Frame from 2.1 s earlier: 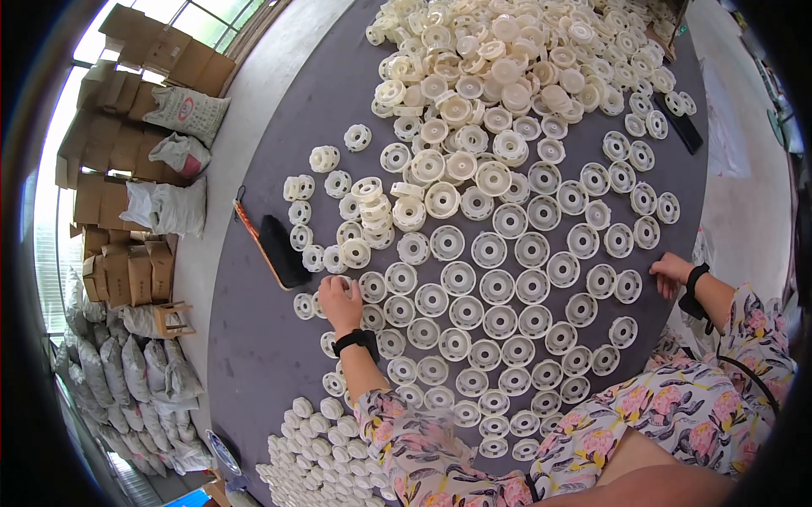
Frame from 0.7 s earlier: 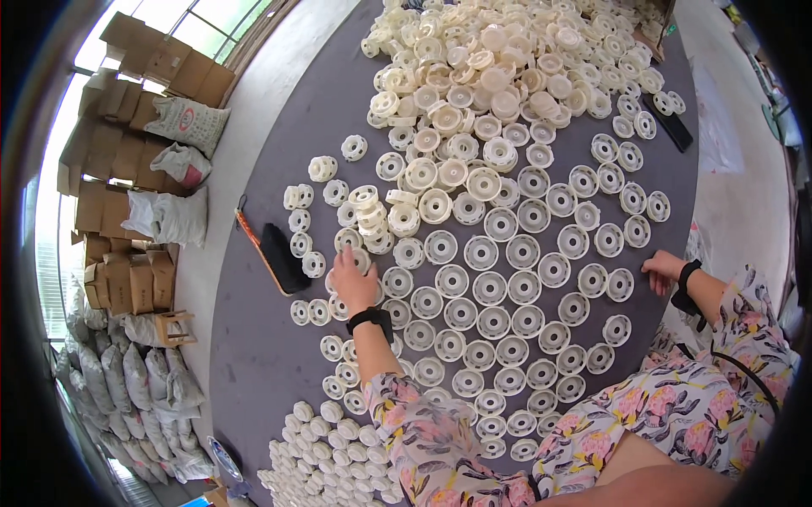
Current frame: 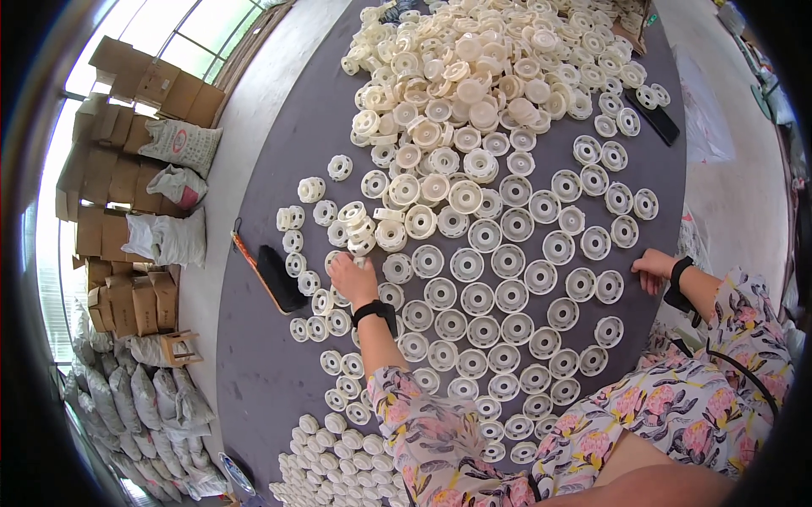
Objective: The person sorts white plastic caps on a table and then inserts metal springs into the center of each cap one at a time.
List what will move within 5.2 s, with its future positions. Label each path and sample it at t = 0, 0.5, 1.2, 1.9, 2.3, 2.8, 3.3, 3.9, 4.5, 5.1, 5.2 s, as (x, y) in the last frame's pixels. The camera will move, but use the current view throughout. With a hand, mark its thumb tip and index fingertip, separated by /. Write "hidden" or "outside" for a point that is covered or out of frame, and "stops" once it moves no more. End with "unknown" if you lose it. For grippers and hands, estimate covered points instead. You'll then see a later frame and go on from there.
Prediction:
white plastic cap: (357, 262) (372, 271) (372, 271) hidden hidden hidden hidden hidden hidden hidden hidden
white plastic cap: (398, 267) (404, 263) (426, 278) (401, 266) (401, 266) (401, 266) (401, 266) (401, 266) hidden hidden hidden
white plastic cap: hidden (372, 244) (372, 244) (366, 227) (382, 222) (616, 294) (680, 267) (664, 295) hidden hidden hidden
white plastic cap: hidden hidden hidden hidden (384, 223) (601, 282) (660, 258) (670, 245) (671, 232) stops
left hand: (369, 257)/(349, 256) (417, 270)/(395, 251) (443, 291)/(427, 275) (389, 243)/(363, 218) (403, 227)/(388, 220) (610, 276)/(623, 280) (675, 256)/(680, 256) (674, 254)/(665, 260) (720, 228)/(716, 228) (737, 157)/(724, 126) (733, 156)/(715, 120)
right hand: (636, 270)/(646, 287) (641, 270)/(650, 287) (649, 271)/(657, 289) (643, 264)/(652, 282) (646, 258)/(654, 276) (658, 259)/(665, 278) (680, 224)/(678, 241) (700, 213)/(689, 208) (721, 202)/(715, 209) (727, 85)/(722, 86) (707, 71)/(705, 75)

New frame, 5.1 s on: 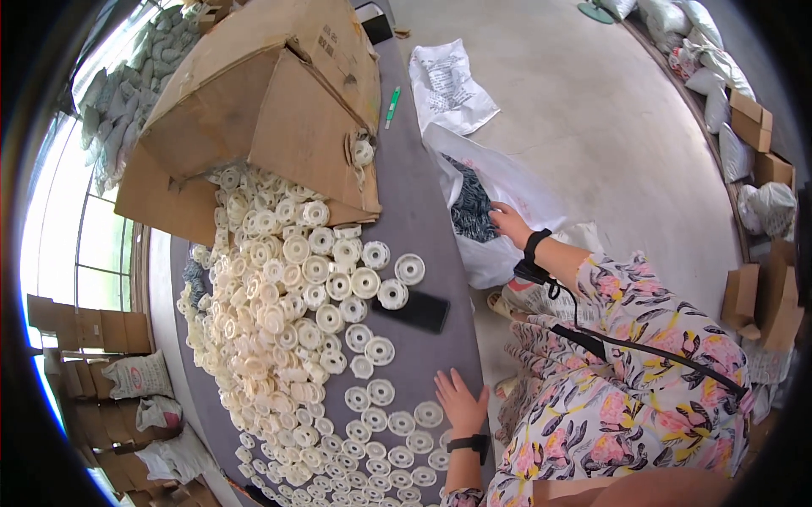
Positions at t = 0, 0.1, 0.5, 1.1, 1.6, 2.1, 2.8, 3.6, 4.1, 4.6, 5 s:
left hand: (488, 389)/(453, 370) (492, 373)/(449, 353) (482, 354)/(443, 337) (479, 379)/(449, 360) (482, 391)/(450, 370) (487, 409)/(448, 391) (490, 380)/(453, 363) (491, 368)/(456, 350) (481, 365)/(446, 347) (485, 363)/(452, 345) unknown
right hand: (488, 213)/(489, 206) (461, 194)/(469, 186) (446, 189)/(447, 176) (445, 214)/(445, 203) (475, 197)/(470, 188) (482, 217)/(481, 206) (454, 213)/(453, 208) (470, 201)/(462, 182) (464, 233)/(454, 198) (464, 228)/(461, 197) (464, 230)/(461, 206)

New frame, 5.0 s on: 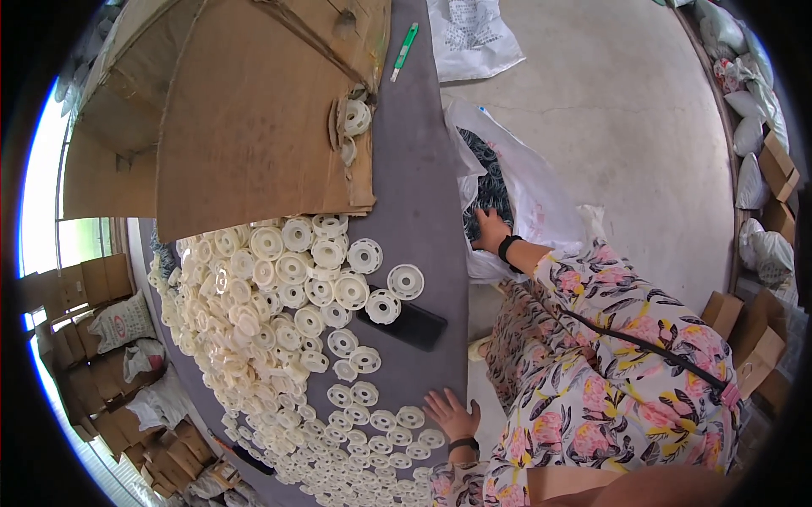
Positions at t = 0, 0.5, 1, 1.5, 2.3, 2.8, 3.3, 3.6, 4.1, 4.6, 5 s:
tangled bunch of metal springs: (480, 218) (481, 211) (495, 217) (537, 293) outside (395, 501) outside (391, 501) outside outside outside
metal coil spring: hidden hidden hidden hidden outside (396, 503) (397, 503) (398, 503) hidden hidden hidden
right hand: (475, 244)/(478, 210) (484, 225)/(489, 200) (503, 197)/(505, 194) (546, 278)/(543, 261) (390, 503)/(393, 501) (389, 499)/(389, 497) (385, 504)/(385, 495) (386, 502)/(386, 492) outside/(402, 506) outside outside

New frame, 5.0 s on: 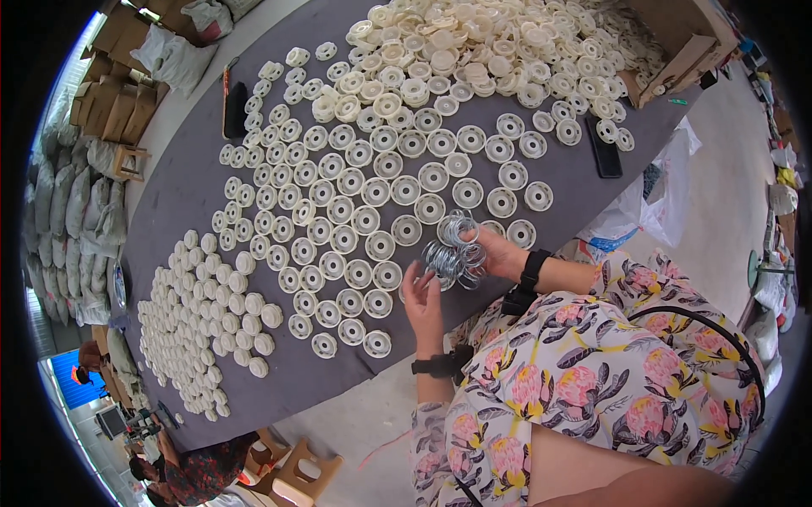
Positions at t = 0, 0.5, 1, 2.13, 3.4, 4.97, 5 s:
tangled bunch of metal springs: (454, 251) (456, 266) (451, 260) (454, 263) (453, 267) (404, 298) (405, 298)
metal coil spring: hidden hidden (423, 282) (385, 290) (391, 277) hidden hidden
left hand: (431, 278)/(423, 268) (423, 285)/(424, 275) (408, 287)/(410, 283) (399, 286)/(380, 278) (404, 299)/(405, 292) (394, 335)/(385, 317) (390, 333)/(381, 317)
right hand: (463, 234)/(457, 230) (458, 249)/(448, 253) (457, 239)/(454, 223) (462, 240)/(450, 247) (445, 246)/(435, 242) (408, 271)/(393, 279) (408, 271)/(394, 280)

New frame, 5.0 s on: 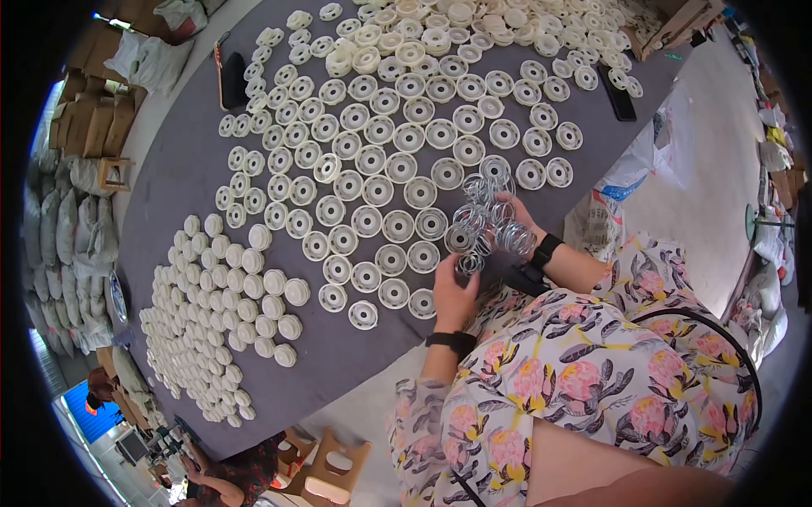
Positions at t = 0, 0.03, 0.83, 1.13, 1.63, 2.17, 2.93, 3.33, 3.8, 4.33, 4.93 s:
tangled bunch of metal springs: (488, 224) (489, 225) (473, 269) (465, 275) (455, 297) (450, 294) (440, 305) (433, 325) (434, 328) (427, 320) (440, 310)
metal coil spring: hidden hidden hidden hidden (420, 292) (405, 293) (334, 340) stops
metal coil spring: hidden hidden hidden hidden hidden hidden hidden hidden hidden (374, 284) (366, 315)
left hand: (475, 272)/(463, 252) (472, 271)/(458, 254) (414, 274)/(421, 280) (408, 288)/(413, 290) (402, 297)/(408, 309) (387, 310)/(386, 307) (345, 346)/(334, 347) (392, 319)/(382, 297) (410, 327)/(395, 293) (361, 307)/(362, 303) (370, 326)/(355, 322)
right hand: (494, 190)/(477, 202) (493, 192)/(477, 203) (465, 244)/(455, 257) (456, 251)/(443, 266) (442, 271)/(436, 286) (440, 269)/(432, 283) (425, 279)/(419, 294) (411, 302)/(410, 318) (411, 306)/(410, 321) (417, 301)/(410, 311) (434, 285)/(426, 294)

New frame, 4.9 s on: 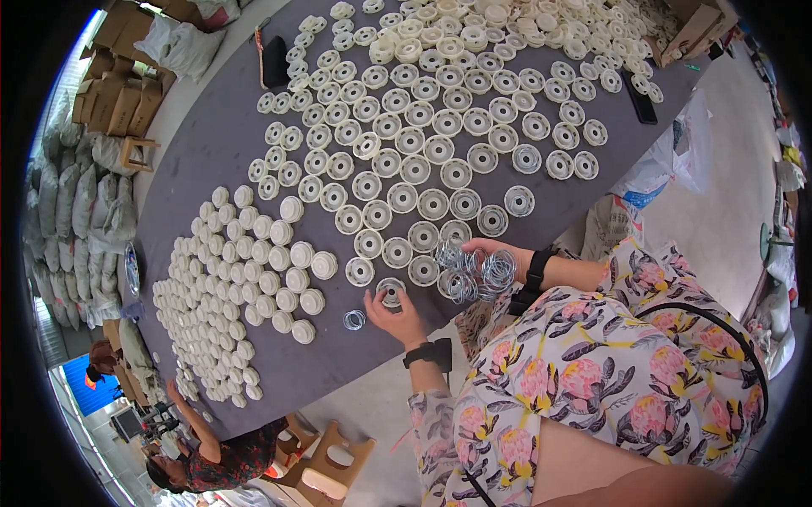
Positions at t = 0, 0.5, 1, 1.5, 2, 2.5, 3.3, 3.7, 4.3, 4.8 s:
tangled bunch of metal springs: (475, 271) (469, 290) (471, 291) (474, 261) (471, 269) (473, 241) (553, 95) (553, 27) (536, 12) (527, 26)
metal coil spring: hidden hidden hidden hidden hidden (430, 240) (438, 232) (471, 213) (475, 203) (448, 204)
left hand: (400, 292)/(386, 287) (436, 288)/(424, 266) (435, 284)/(432, 270) (435, 259)/(428, 249) (435, 268)/(426, 253) (435, 245)/(427, 231) (421, 222)/(428, 221) (458, 206)/(457, 206) (472, 198)/(466, 199) (451, 212)/(434, 201)
right hand: (470, 246)/(462, 254) (461, 266)/(453, 269) (464, 273)/(452, 269) (464, 243)/(456, 248) (459, 247)/(458, 261) (466, 227)/(465, 239) (543, 89)/(536, 95) (554, 18)/(550, 31) (546, 21)/(544, 11) (460, 188)/(461, 197)

